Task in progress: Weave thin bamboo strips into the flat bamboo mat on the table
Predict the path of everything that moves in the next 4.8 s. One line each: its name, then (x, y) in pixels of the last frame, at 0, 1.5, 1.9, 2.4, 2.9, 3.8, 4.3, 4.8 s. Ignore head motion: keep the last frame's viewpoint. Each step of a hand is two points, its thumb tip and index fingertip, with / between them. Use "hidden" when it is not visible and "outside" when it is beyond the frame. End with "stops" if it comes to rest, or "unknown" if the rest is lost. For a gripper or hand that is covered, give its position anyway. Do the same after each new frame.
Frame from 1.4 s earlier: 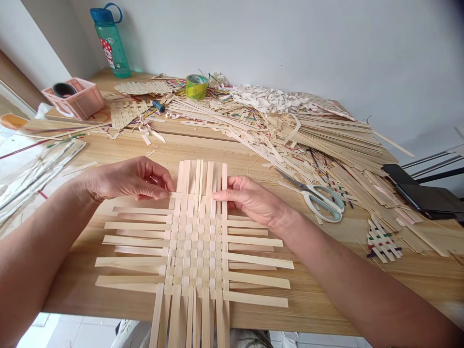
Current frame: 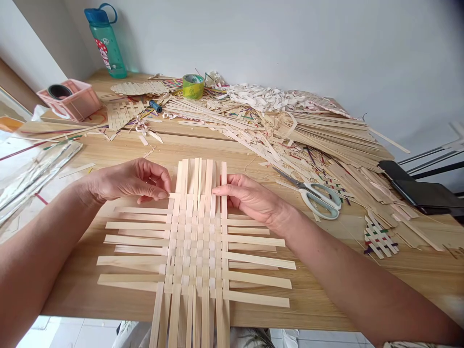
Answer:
thin bamboo strip: (165, 194) (164, 198) (164, 198) (167, 196) (167, 194) (170, 192) (172, 197) (181, 197)
left hand: (167, 197)/(166, 197) (170, 199)/(164, 199) (165, 199)/(160, 200) (171, 199)/(164, 198) (169, 197)/(164, 196) (169, 191)/(170, 192) (166, 197)/(158, 205) (160, 196)/(152, 203)
right hand: (211, 192)/(206, 192) (209, 203)/(204, 194) (208, 205)/(204, 195) unknown

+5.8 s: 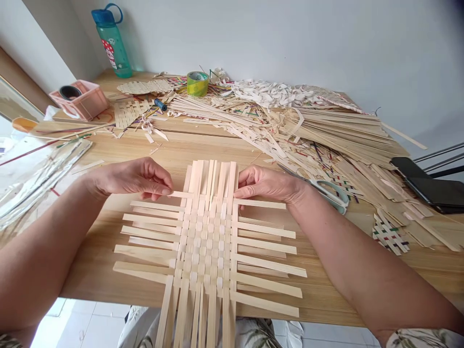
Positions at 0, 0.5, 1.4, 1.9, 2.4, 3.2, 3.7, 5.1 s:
woven bamboo mat: (206, 247) (205, 248) (199, 238) stops
thin bamboo strip: (221, 199) (228, 202) (218, 194) (217, 198) (230, 200) (239, 202) stops
left hand: (170, 194)/(168, 200) (168, 191)/(160, 197) (177, 173)/(177, 182) (180, 186)/(177, 192) (184, 188)/(183, 193) (184, 190)/(173, 191) (173, 194)/(175, 189) (178, 194)/(174, 192)
right hand: (233, 197)/(231, 202) (237, 200)/(235, 204) (231, 203)/(235, 209) (228, 204)/(234, 209) (240, 204)/(226, 206) (248, 204)/(224, 195) (249, 205)/(224, 194) (250, 208)/(225, 200)

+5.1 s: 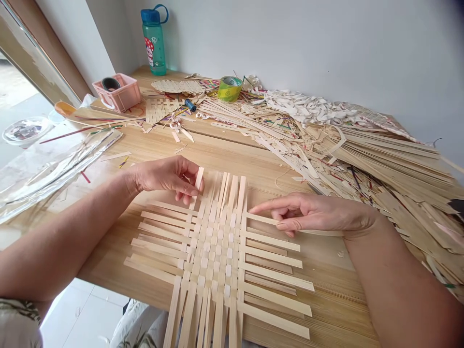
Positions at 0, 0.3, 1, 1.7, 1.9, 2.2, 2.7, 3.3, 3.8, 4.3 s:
woven bamboo mat: (215, 250) (213, 249) (204, 251) (205, 203) (202, 201) (212, 213) (230, 234) (228, 227) (229, 227) (232, 223)
thin bamboo strip: (264, 219) (262, 221) (257, 217) (268, 201) (262, 200) (268, 199) (271, 203) (257, 191) (242, 189) (239, 188)
left hand: (203, 197)/(197, 194) (203, 196)/(195, 195) (193, 200)/(183, 200) (171, 144)/(171, 144) (186, 173)/(187, 172) (200, 192)/(198, 190) (218, 228)/(233, 228) (216, 232)/(237, 229) (219, 233)/(238, 232) (225, 225)/(238, 231)
right hand: (277, 226)/(247, 211) (271, 226)/(257, 222) (256, 226)/(267, 233) (258, 200)/(266, 208) (252, 202)/(258, 208) (268, 205)/(273, 209) (279, 208)/(277, 211) (268, 195)/(267, 198) (261, 195)/(260, 197) (264, 196)/(261, 199)

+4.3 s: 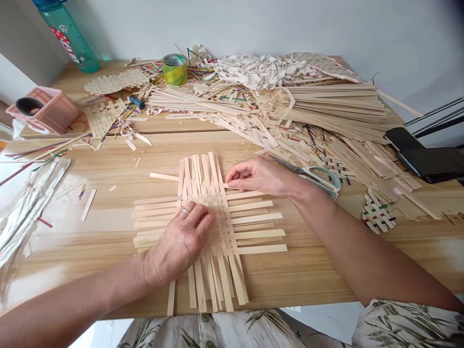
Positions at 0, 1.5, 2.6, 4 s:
woven bamboo mat: (206, 220) (222, 232) (218, 224) (215, 225)
thin bamboo strip: (207, 183) (219, 197) (219, 197) hidden
left hand: (199, 225)/(213, 226) (190, 216)/(196, 220) (198, 211)/(200, 214) (164, 196)/(171, 194)
right hand: (228, 186)/(228, 188) (218, 224)/(213, 218) (213, 214)/(211, 217) (235, 238)/(241, 214)

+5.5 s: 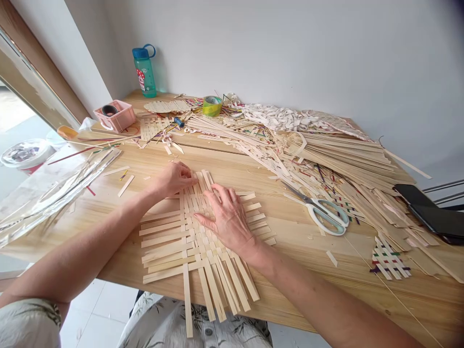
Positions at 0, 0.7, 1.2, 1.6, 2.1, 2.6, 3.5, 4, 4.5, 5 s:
left hand: (198, 179)/(188, 185) (193, 177)/(190, 181) (200, 181)/(193, 185) (199, 182)/(193, 186) (196, 181)/(191, 184) (182, 191)/(180, 194) (166, 208)/(159, 214) (176, 206)/(178, 205) (183, 207)/(182, 208) (186, 213)/(183, 212)

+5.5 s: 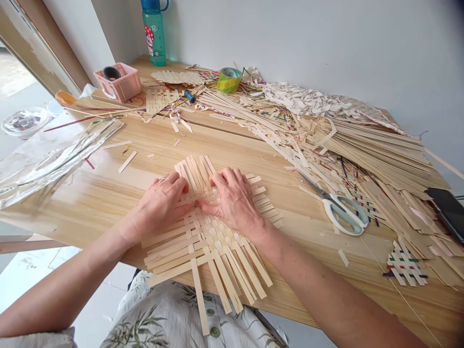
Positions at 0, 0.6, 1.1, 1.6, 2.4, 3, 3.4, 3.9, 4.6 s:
left hand: (192, 201)/(183, 198) (190, 202)/(183, 198) (189, 203)/(184, 198) (192, 199)/(192, 194) (190, 204)/(193, 201) (190, 204)/(193, 201) (192, 203)/(194, 200) (183, 212)/(180, 205) (186, 213)/(182, 209)
right hand: (196, 200)/(210, 188) (196, 201)/(211, 190) (195, 201)/(210, 190) (199, 199)/(210, 190) (201, 198)/(209, 191) (200, 199)/(210, 192) (201, 199)/(210, 192) (210, 198)/(210, 190) (207, 195)/(211, 187)

